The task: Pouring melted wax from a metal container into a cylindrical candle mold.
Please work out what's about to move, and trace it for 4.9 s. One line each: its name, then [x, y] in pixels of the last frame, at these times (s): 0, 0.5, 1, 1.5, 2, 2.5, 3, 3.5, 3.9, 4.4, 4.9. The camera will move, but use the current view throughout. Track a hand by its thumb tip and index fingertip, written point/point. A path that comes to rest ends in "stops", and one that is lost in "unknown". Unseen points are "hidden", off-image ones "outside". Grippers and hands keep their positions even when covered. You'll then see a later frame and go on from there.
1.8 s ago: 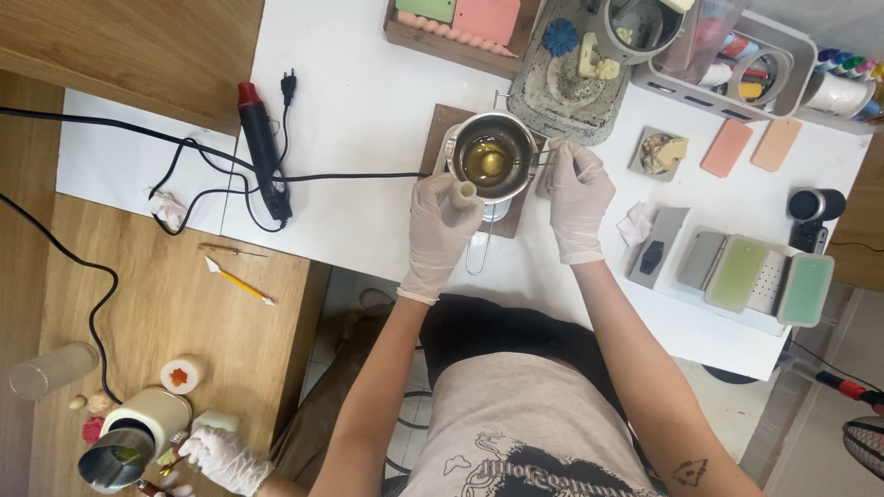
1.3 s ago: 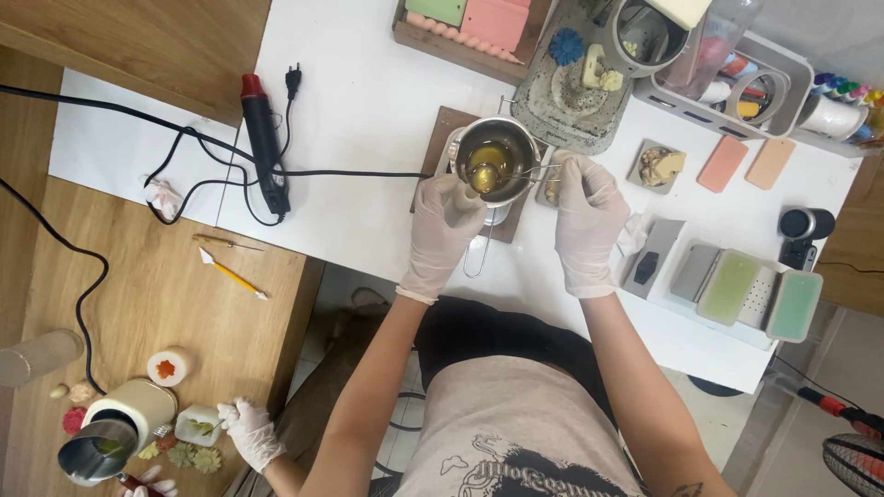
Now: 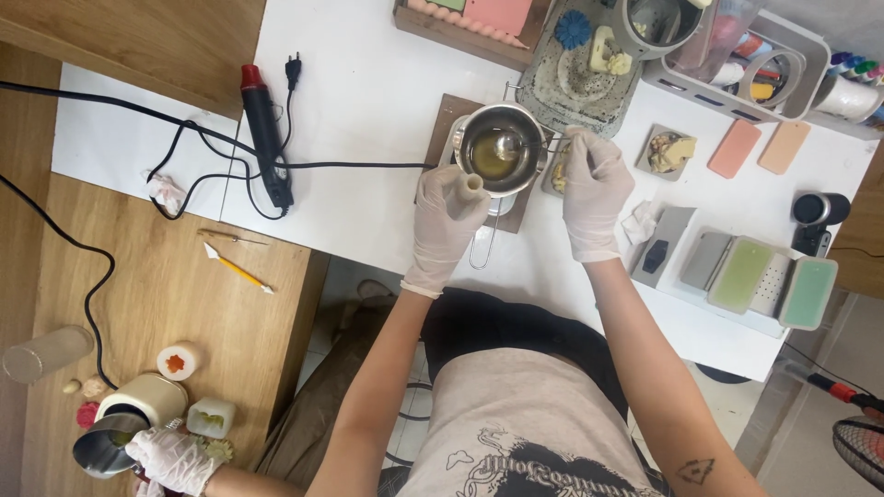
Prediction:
small metal spoon: [522, 141] [517, 154] [523, 149] [526, 151] [508, 166] [505, 177] [528, 145] [513, 159] [517, 151] [499, 165] [491, 173]
right hand: [576, 143]/[572, 134] [554, 155]/[551, 145] [570, 146]/[557, 143] [587, 145]/[578, 139] [561, 167]/[555, 154] [538, 192]/[532, 178] [570, 148]/[569, 134] [555, 152]/[546, 148] [580, 144]/[570, 137] [565, 162]/[555, 155] [551, 174]/[546, 159]

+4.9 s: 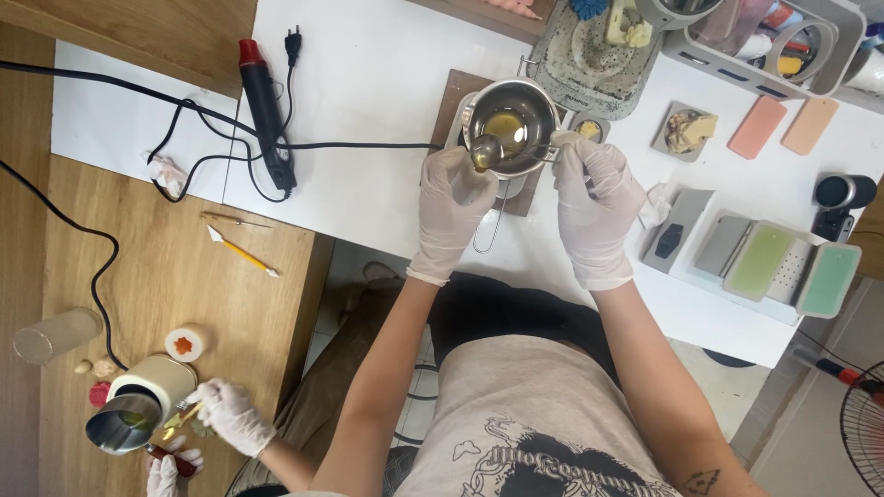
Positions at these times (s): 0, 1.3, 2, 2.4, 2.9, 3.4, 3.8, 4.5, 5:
translucent cylindrical candle mold: [477, 174] [470, 179] [463, 190] [450, 179] [461, 156] [560, 239] [605, 241] [588, 219] [553, 220]
small metal spoon: [504, 150] [494, 168] [528, 124] [521, 129] [498, 122] stops
left hand: [493, 181]/[467, 154] [490, 186]/[462, 158] [484, 195]/[454, 166] [470, 187]/[433, 162] [452, 179]/[399, 117] [536, 266]/[502, 202] [598, 270]/[587, 203] [600, 230]/[582, 193] [567, 234]/[548, 202]
right hand: [563, 155]/[558, 139] [548, 180]/[541, 167] [587, 122]/[574, 116] [557, 135]/[549, 125] [571, 150]/[578, 128] [631, 212]/[632, 193] [622, 222]/[620, 201] [625, 229]/[626, 210] [582, 244]/[593, 224]

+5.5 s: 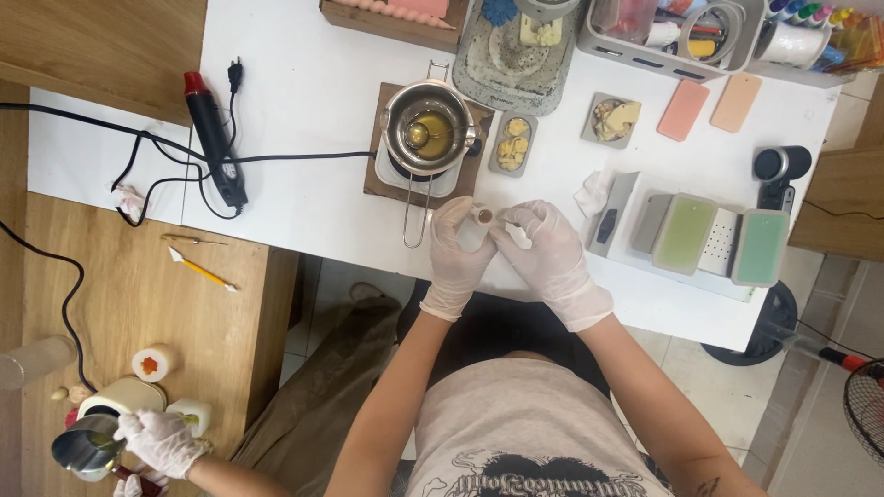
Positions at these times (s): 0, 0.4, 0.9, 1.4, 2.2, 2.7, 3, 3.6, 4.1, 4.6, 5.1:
translucent cylindrical candle mold: [481, 221] [485, 222] [480, 224] [474, 213] [471, 216] [471, 221] [465, 225] [472, 224] [451, 237] [451, 236] [459, 229]
yellow sculpting tool with white tips: [203, 269] [203, 269] [203, 269] [203, 269] [203, 269] [203, 269] [203, 269] [203, 269] [203, 269] [182, 289] [332, 227]
left hand: [496, 231]/[469, 205] [501, 229]/[476, 200] [495, 234]/[474, 200] [489, 227]/[464, 189] [481, 234]/[459, 194] [484, 231]/[459, 192] [485, 237]/[453, 198] [489, 239]/[446, 190] [268, 278]/[239, 276] [211, 290]/[205, 284] [401, 248]/[351, 209]
right hand: [496, 234]/[506, 216] [500, 231]/[509, 221] [577, 203]/[579, 202] [550, 212]/[555, 209] [568, 182]/[570, 176] [563, 184]/[563, 171] [496, 235]/[500, 190] [478, 248]/[454, 211] [473, 258]/[452, 215] [471, 260]/[451, 215] [473, 254]/[456, 210]

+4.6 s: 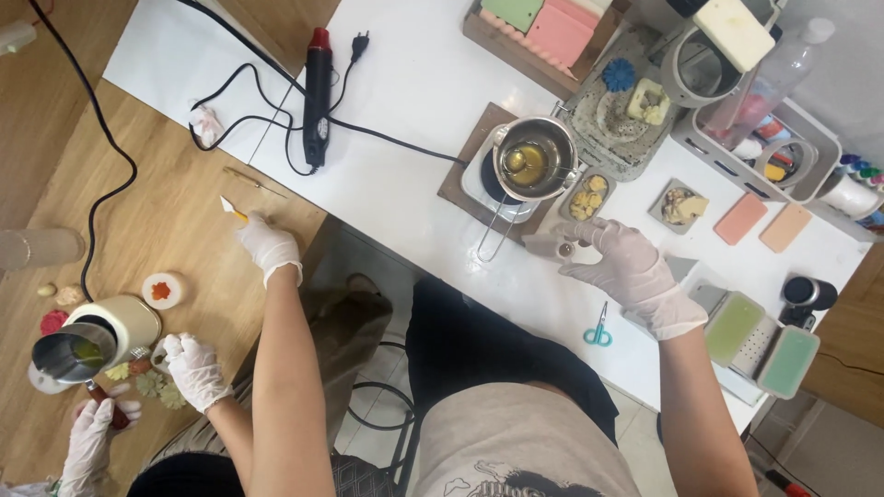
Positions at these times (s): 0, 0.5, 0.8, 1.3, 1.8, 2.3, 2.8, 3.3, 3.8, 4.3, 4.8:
translucent cylindrical candle mold: [552, 247] [562, 243] [571, 243] [566, 242] [551, 246] [545, 241] [550, 233] [547, 231] [544, 235] [545, 233] [549, 229]
yellow sculpting tool with white tips: [245, 218] [448, 203] [539, 204] [539, 209] [533, 201] [603, 187] [567, 246] [555, 247] stops
left hand: [270, 229]/[266, 221] [508, 242]/[476, 192] [569, 280]/[554, 209] [566, 266]/[551, 227] [562, 266]/[544, 225] [556, 259]/[546, 220] [559, 257]/[543, 214] [550, 259]/[535, 217] [543, 263]/[529, 223] [544, 261]/[533, 220] [549, 256]/[539, 213]
right hand: [564, 274]/[559, 229] [568, 269]/[565, 226] [573, 267]/[572, 226] [569, 265]/[569, 223] [544, 212]/[537, 207] [614, 192]/[601, 197] [580, 243]/[576, 240] [563, 238]/[558, 234] stops

